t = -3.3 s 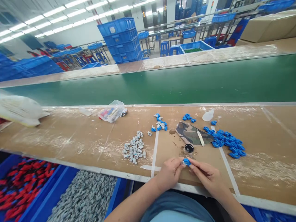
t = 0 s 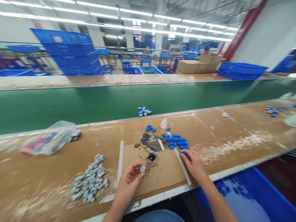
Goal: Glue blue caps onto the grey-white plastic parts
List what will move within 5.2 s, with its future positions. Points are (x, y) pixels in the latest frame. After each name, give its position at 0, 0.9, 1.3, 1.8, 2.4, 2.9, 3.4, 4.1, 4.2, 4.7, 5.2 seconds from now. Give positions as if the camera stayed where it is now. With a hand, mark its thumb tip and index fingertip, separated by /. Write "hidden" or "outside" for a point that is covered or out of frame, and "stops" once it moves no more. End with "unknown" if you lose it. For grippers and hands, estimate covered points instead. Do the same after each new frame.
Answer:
grey-white plastic part: (143, 168) (146, 166) (145, 167) (146, 168) (146, 168) (146, 168) (147, 172) (146, 169) (144, 168) (127, 138) (127, 138)
blue plastic cap: (183, 153) (158, 156) (159, 155) (160, 155) (151, 155) (150, 163) (148, 170) (148, 167) (148, 165) (130, 137) (130, 137)
left hand: (145, 172)/(142, 166) (148, 169)/(149, 163) (148, 170)/(148, 165) (149, 170)/(150, 165) (148, 170)/(150, 166) (150, 170)/(151, 168) (151, 174)/(153, 172) (150, 169)/(151, 170) (148, 167)/(148, 167) (127, 144)/(127, 138) (101, 161)/(102, 155)
right hand: (183, 154)/(181, 153) (160, 158)/(158, 153) (168, 156)/(166, 158) (161, 158)/(158, 155) (155, 157)/(151, 153) (153, 166)/(151, 162) (153, 170)/(149, 172) (153, 172)/(149, 165) (158, 168)/(154, 161) (170, 148)/(170, 146) (173, 154)/(174, 150)

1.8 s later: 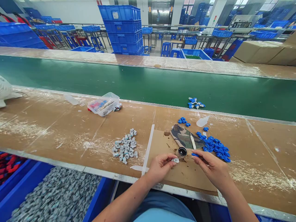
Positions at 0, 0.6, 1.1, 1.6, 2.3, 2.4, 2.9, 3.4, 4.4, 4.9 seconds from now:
grey-white plastic part: (176, 160) (176, 160) (177, 161) (177, 165) (176, 162) (175, 160) (159, 123) stops
blue plastic cap: (195, 155) (184, 150) (183, 159) (180, 165) (179, 161) (178, 159) (162, 123) stops
blue plastic cap: hidden hidden hidden hidden hidden hidden (206, 150) (209, 156) (187, 151) (185, 151)
left hand: (178, 163)/(178, 159) (177, 163)/(178, 159) (180, 165)/(179, 162) (180, 169)/(181, 167) (180, 164)/(179, 164) (178, 160)/(176, 160) (157, 129)/(158, 123) (134, 135)/(135, 130) (178, 161)/(176, 155) (178, 163)/(175, 157)
right hand: (194, 158)/(190, 153) (187, 154)/(182, 148) (185, 162)/(181, 156) (184, 166)/(178, 165) (182, 168)/(178, 158) (188, 167)/(184, 157) (206, 152)/(204, 149) (208, 159)/(208, 155) (191, 155)/(186, 150) (189, 153)/(183, 149)

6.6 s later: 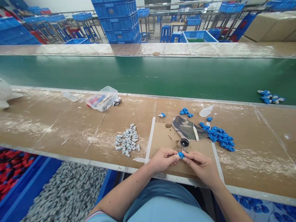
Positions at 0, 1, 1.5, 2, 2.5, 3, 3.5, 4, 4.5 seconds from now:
grey-white plastic part: (178, 156) (146, 113) stops
blue plastic cap: (181, 155) (149, 113) stops
grey-white plastic part: hidden hidden hidden (153, 140) (172, 149) (172, 149) (175, 150) (178, 153) (177, 157)
blue plastic cap: hidden hidden (209, 147) (209, 150) (199, 147) (187, 142) (186, 144) (188, 147) (180, 156)
left hand: (181, 157)/(179, 163) (139, 118)/(140, 118) (136, 130)/(137, 130) (153, 139)/(153, 136) (173, 148)/(173, 147) (175, 150)/(175, 147) (177, 151)/(177, 148) (180, 153)/(179, 151) (182, 159)/(180, 156)

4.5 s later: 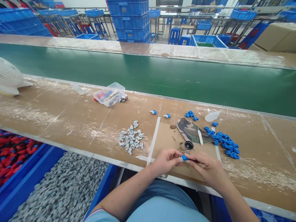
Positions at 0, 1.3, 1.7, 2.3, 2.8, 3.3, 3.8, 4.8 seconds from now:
grey-white plastic part: (181, 158) (172, 146) (150, 117) stops
blue plastic cap: (185, 158) (177, 145) (153, 117) stops
translucent glue squeeze bottle: (212, 117) (212, 117) (215, 122) (221, 132) (218, 153) (214, 152) stops
left hand: (187, 161)/(184, 159) (176, 145)/(177, 148) (150, 118)/(152, 116) (167, 129)/(165, 118) (173, 133)/(176, 127) stops
right hand: (188, 159)/(183, 157) (198, 150)/(194, 145) unknown

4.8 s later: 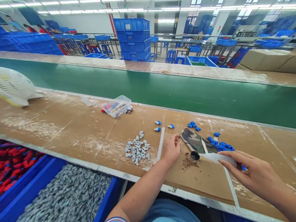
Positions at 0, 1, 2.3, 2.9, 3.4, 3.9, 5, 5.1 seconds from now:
translucent glue squeeze bottle: (220, 159) (213, 119) (210, 120) stops
pile of blue plastic caps: (224, 147) (224, 147) (239, 154) (257, 170) (238, 169) (237, 165) stops
left hand: (178, 143)/(179, 137) (179, 143)/(180, 137) (181, 141)/(180, 136) (182, 142)/(181, 137) (181, 143)/(181, 138) (180, 144)/(180, 139) (150, 159)/(156, 157) (154, 159)/(160, 157)
right hand: (222, 161)/(218, 156) (209, 118)/(212, 116) (213, 140)/(208, 136) (228, 164)/(222, 157) (246, 171)/(241, 160) (231, 168)/(227, 164) unknown

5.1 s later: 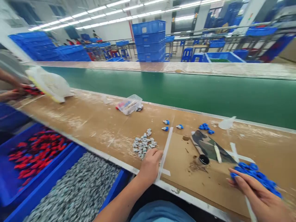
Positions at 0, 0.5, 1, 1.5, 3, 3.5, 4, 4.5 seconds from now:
grey-white plastic part: hidden (192, 165) (193, 167) (194, 167) (195, 168) (193, 170) (195, 177) (195, 173)
blue plastic cap: (234, 175) (217, 166) (219, 168) (221, 170) (211, 161) (198, 170) (199, 177) (200, 173)
left hand: (158, 157)/(165, 155) (195, 168)/(193, 162) (198, 171)/(193, 166) (197, 170)/(195, 166) (197, 170)/(196, 166) (198, 173)/(197, 166) (200, 180)/(199, 171) (201, 174)/(201, 178)
right hand: (233, 178)/(227, 170) (217, 171)/(213, 162) (228, 172)/(221, 171) (219, 171)/(215, 167) (213, 163)/(208, 158) (203, 174)/(198, 168) (202, 179)/(196, 177) (205, 178)/(198, 170)

